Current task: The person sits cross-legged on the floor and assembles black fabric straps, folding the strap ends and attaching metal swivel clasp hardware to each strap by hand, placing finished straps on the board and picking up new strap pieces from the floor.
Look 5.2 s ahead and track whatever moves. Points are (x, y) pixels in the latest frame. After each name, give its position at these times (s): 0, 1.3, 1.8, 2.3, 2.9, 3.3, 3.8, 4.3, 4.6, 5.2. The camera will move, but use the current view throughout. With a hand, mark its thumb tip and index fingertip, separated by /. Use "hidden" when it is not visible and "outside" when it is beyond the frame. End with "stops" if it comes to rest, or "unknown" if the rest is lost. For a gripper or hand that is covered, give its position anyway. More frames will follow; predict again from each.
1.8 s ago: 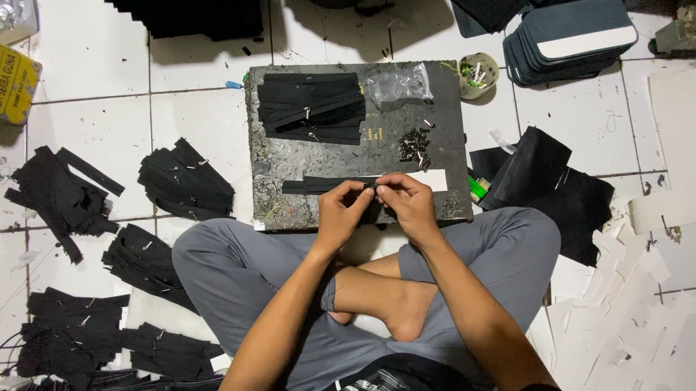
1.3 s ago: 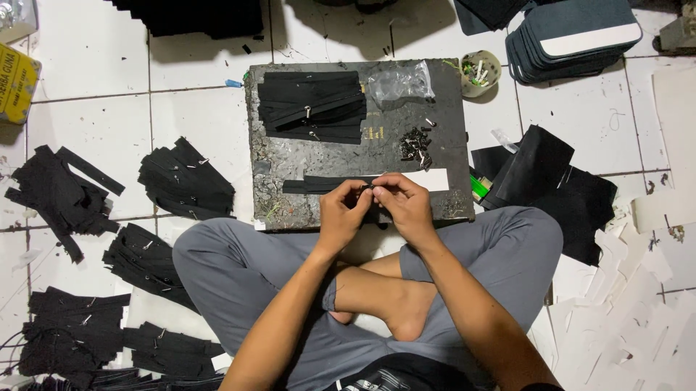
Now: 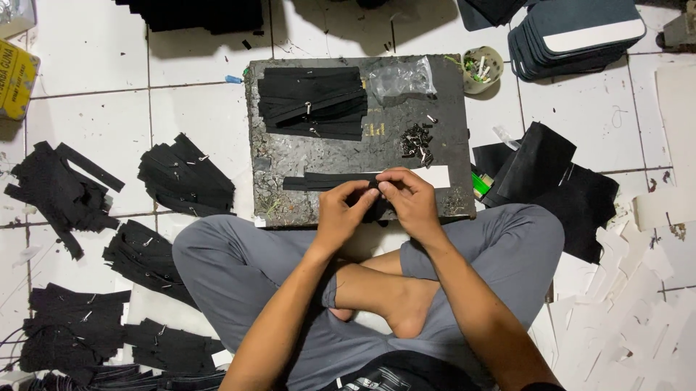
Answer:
left hand: (374, 191)/(371, 189) (373, 191)/(374, 189) (374, 191)/(375, 189) (372, 191)/(374, 189) (370, 193)/(373, 192) (368, 194)/(369, 192) (369, 194)/(369, 192) (367, 198)/(372, 192) (367, 197)/(368, 197) (343, 180)/(346, 176)
right hand: (382, 183)/(379, 177) (372, 187)/(373, 179) (374, 186)/(375, 182) (376, 185)/(375, 184) (379, 188)/(378, 187) (384, 183)/(377, 181) (383, 186)/(380, 182) (382, 191)/(381, 189) (372, 202)/(373, 198) (360, 197)/(353, 191)

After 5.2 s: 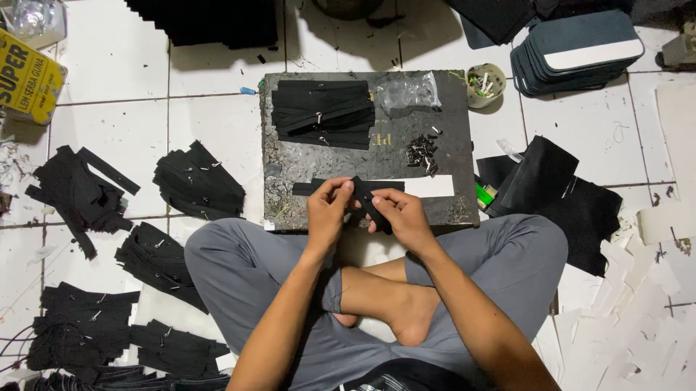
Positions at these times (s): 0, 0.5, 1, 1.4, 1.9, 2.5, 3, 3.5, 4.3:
black zipper strip: (369, 203) (368, 200) (365, 203) (363, 200) (366, 202) (364, 198) (364, 198) (354, 195) (320, 119)
left hand: (350, 187)/(354, 183) (353, 186)/(357, 189) (356, 189)/(357, 195) (355, 187)/(357, 193) (363, 190)/(363, 191) (347, 186)/(351, 189) (350, 187)/(352, 193) (327, 174)/(331, 179) (277, 139)/(255, 129)
right hand: (367, 202)/(360, 196) (378, 199)/(376, 193) (371, 206)/(377, 201) (372, 202)/(376, 198) (370, 201)/(372, 190) (368, 203)/(368, 197) (365, 201)/(366, 197) (371, 199)/(364, 194) (378, 117)/(384, 89)

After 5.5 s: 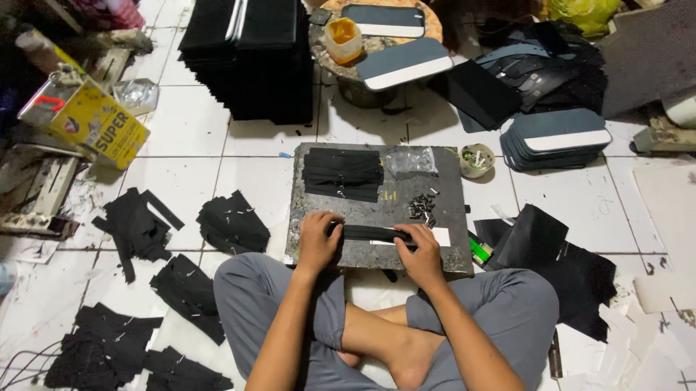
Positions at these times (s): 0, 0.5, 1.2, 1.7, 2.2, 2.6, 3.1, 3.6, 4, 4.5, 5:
black zipper strip: (369, 232) (384, 236) (380, 244) (375, 246) (375, 247) (375, 244) stops
left hand: (341, 227)/(343, 221) (341, 228)/(345, 221) (372, 231)/(376, 227) (374, 232)/(373, 231) (374, 229)/(374, 232) (375, 229)/(375, 232) (371, 231)/(371, 235) (372, 231)/(372, 230) stops
right hand: (395, 240)/(393, 228) (412, 235)/(425, 212) (382, 244)/(388, 216) (379, 236)/(379, 222) (384, 241)/(384, 236) (381, 238)/(381, 233) (376, 232)/(375, 228) (381, 231)/(379, 229) (401, 223)/(398, 219) (416, 220)/(418, 214) (412, 214)/(414, 206)

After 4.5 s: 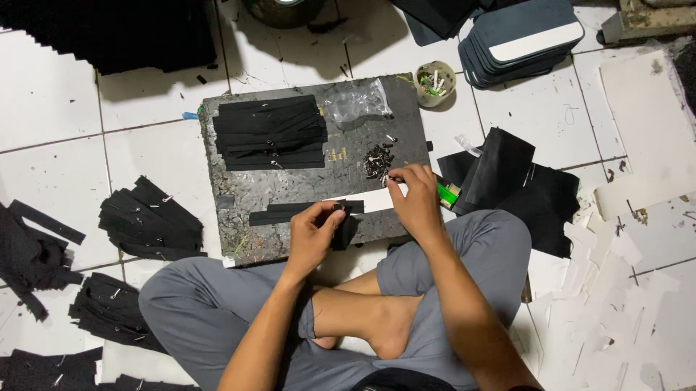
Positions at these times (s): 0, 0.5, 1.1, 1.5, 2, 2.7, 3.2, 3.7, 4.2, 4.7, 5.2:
small metal zipper slider: (389, 177) (382, 180) (377, 180) (372, 186) (363, 196) (354, 203) (352, 204) (351, 207) (355, 206) stops
right hand: (388, 184)/(389, 177) (383, 182)/(384, 173) (381, 183)/(377, 173) (378, 187)/(373, 178) (367, 203)/(367, 186) (360, 203)/(358, 195) (357, 205)/(355, 196) (358, 206)/(355, 196) (361, 203)/(360, 195) (361, 206)/(358, 198) (364, 211)/(363, 202)

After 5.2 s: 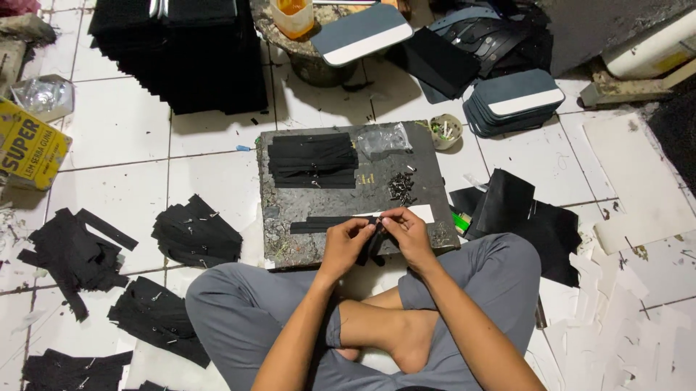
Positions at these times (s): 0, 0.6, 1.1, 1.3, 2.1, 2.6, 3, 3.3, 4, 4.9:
right hand: (385, 221)/(383, 214) (387, 226)/(384, 220) (391, 222)/(386, 218) (385, 222)/(381, 217) (377, 220)/(375, 216) stops

